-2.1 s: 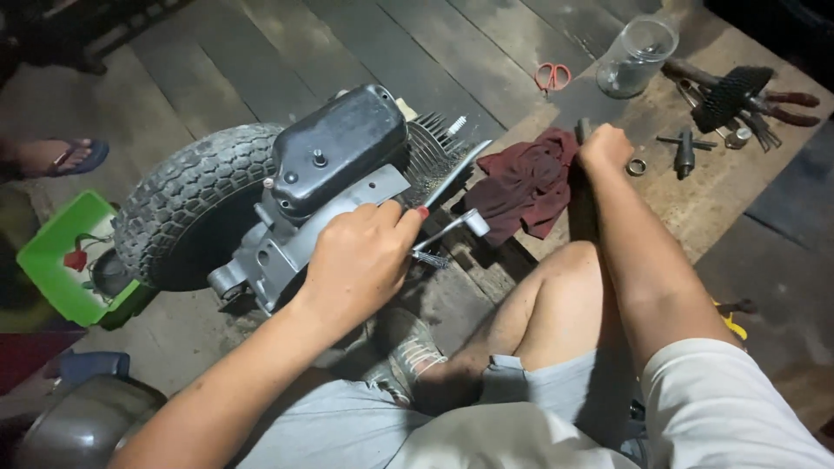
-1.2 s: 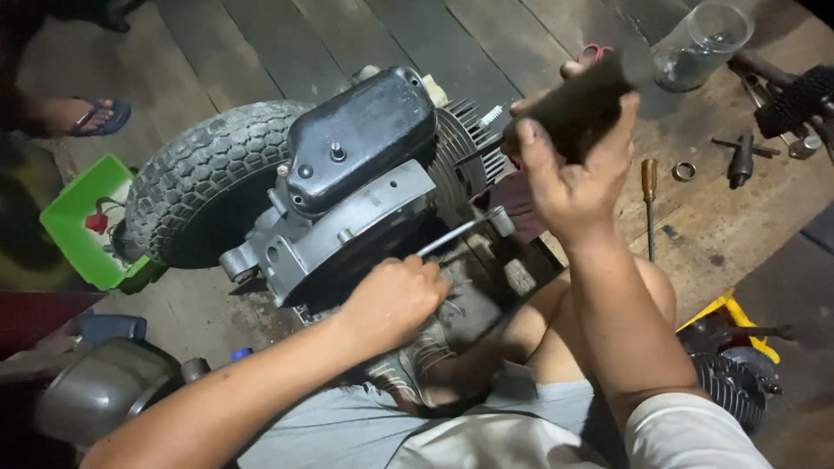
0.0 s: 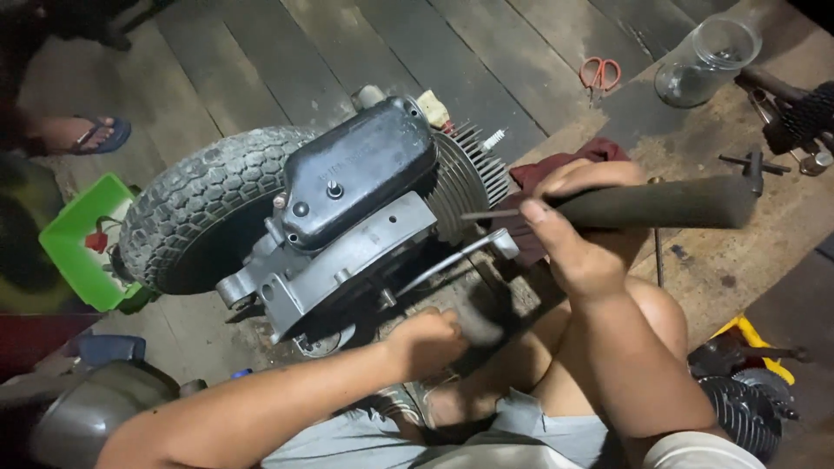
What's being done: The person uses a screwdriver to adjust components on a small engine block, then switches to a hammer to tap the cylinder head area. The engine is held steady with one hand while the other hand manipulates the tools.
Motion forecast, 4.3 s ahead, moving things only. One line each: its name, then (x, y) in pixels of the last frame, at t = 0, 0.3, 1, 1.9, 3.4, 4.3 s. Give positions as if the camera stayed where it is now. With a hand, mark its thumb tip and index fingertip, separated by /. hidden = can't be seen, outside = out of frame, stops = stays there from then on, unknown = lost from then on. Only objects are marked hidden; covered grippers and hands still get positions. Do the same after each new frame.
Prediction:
metal file with dark handle: (612, 208) (565, 229) (526, 268) (538, 263) (519, 273) (520, 275)
small wire brush with red grip: hidden (482, 331) (452, 314) stops
left hand: (446, 349)/(436, 350) (461, 336)/(459, 333) (402, 238)/(390, 234) (400, 241)/(387, 239) (401, 241)/(389, 237) (416, 242)/(397, 233)
right hand: (528, 199)/(568, 187) (506, 214)/(518, 194) (476, 247)/(465, 224) (466, 227)/(473, 225) (457, 233)/(457, 230) (464, 234)/(466, 233)

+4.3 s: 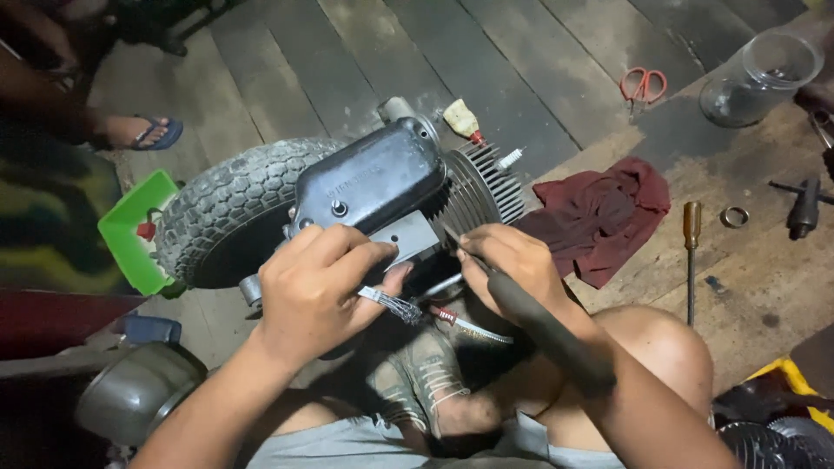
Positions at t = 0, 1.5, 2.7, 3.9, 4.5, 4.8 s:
metal file with dark handle: (517, 300) (516, 305) (496, 332) (511, 328) (520, 334) (505, 322)
right hand: (463, 255)/(466, 253) (469, 255)/(469, 257) (458, 272)/(457, 274) (463, 267)/(469, 275) (469, 268)/(473, 278) (458, 264)/(461, 269)

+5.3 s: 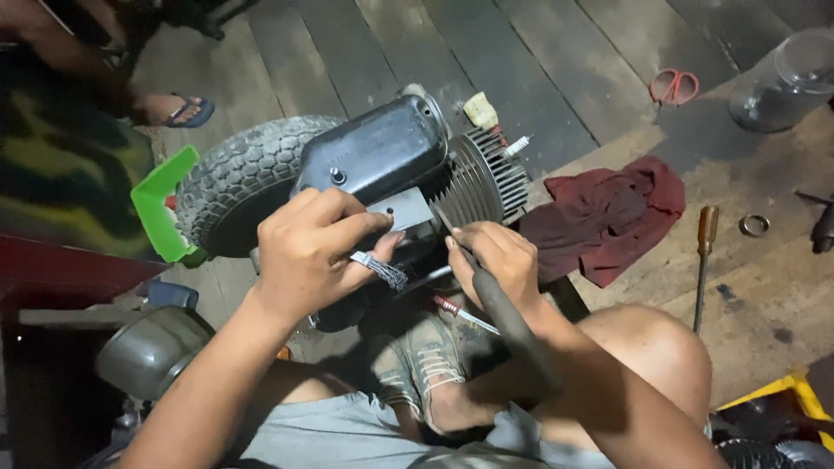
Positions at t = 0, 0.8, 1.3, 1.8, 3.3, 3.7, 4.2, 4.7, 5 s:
metal file with dark handle: (491, 293) (489, 297) (495, 300) (494, 298) (517, 301) (559, 286) (511, 296) stops
right hand: (447, 235)/(452, 239) (455, 243)/(457, 244) (455, 242)/(460, 247) (454, 241)/(458, 247) (458, 243)/(461, 253) (482, 230)/(481, 236) (457, 236)/(459, 241) (459, 238)/(463, 244) (463, 236)/(468, 245)

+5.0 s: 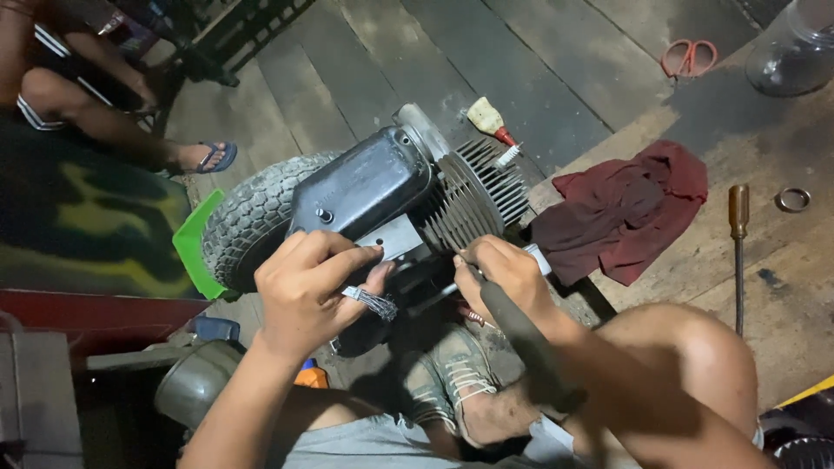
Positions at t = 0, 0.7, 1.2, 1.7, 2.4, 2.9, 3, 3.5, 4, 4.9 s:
metal file with dark handle: (503, 313) (573, 338) outside outside (748, 312) (739, 296) stops
amber-handled screwdriver: (739, 248) (739, 248) (739, 248) (739, 248) (739, 248) (744, 233) (766, 218) (528, 215) (517, 244) (519, 303)
small white brush with dark bristles: (366, 298) (409, 324) (737, 271) (731, 280) (672, 245) (674, 270) (681, 281) (657, 276) stops
left hand: (386, 262)/(377, 255) (458, 288)/(475, 240) (829, 305)/outside (768, 297)/(824, 247) (694, 259)/(697, 245) (677, 262)/(687, 239) (689, 273)/(699, 242) (372, 294)/(386, 255) (385, 260)/(397, 231) (390, 254)/(393, 220)
right hand: (460, 256)/(467, 264) (493, 246)/(494, 226) outside outside (751, 252)/(753, 248) (725, 248)/(740, 247) (769, 220)/(772, 232) (510, 220)/(539, 231) (478, 232)/(474, 221) (461, 258)/(453, 260)

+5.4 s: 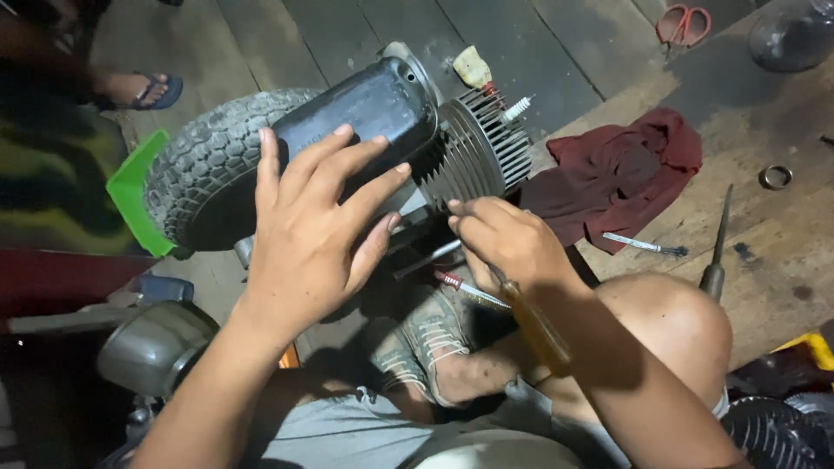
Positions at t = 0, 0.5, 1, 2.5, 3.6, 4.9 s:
amber-handled screwdriver: (508, 289) (523, 282) (528, 294) (524, 320) (516, 285) (518, 283)
left hand: (394, 213)/(402, 172) (405, 221)/(408, 198) stops
right hand: (470, 227)/(455, 226) (484, 234)/(462, 233) (471, 236)/(461, 223) (473, 244)/(457, 243) (473, 239)/(467, 248) (470, 233)/(456, 234)

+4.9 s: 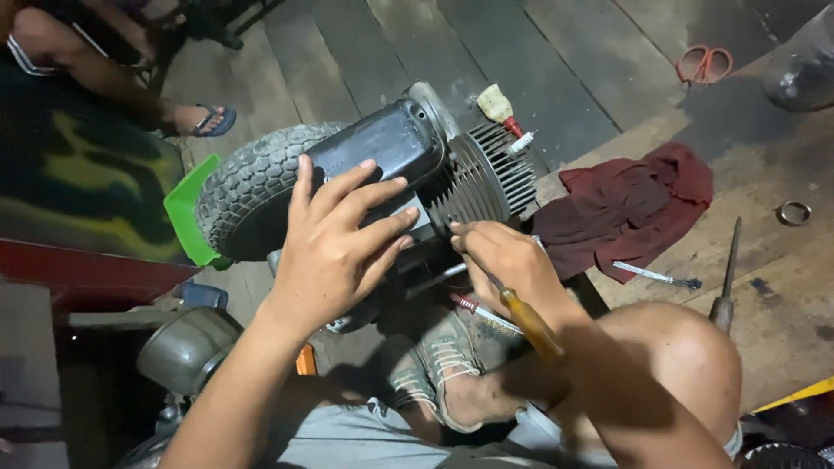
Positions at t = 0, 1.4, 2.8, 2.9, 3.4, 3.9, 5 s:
amber-handled screwdriver: (507, 296) (486, 141) (557, 99) (554, 119) (555, 162) (601, 146) (511, 201)
left hand: (409, 236)/(411, 218) (404, 235)/(413, 211) (380, 232)/(399, 211) (378, 234)/(397, 213) (364, 265)/(385, 249) (378, 337)/(371, 297) (402, 270)/(377, 222)
right hand: (471, 250)/(457, 250) (450, 195)/(466, 179) (509, 80)/(494, 102) (533, 87)/(507, 109) (520, 153)/(512, 148) (560, 138)/(532, 137) (471, 246)/(482, 235)

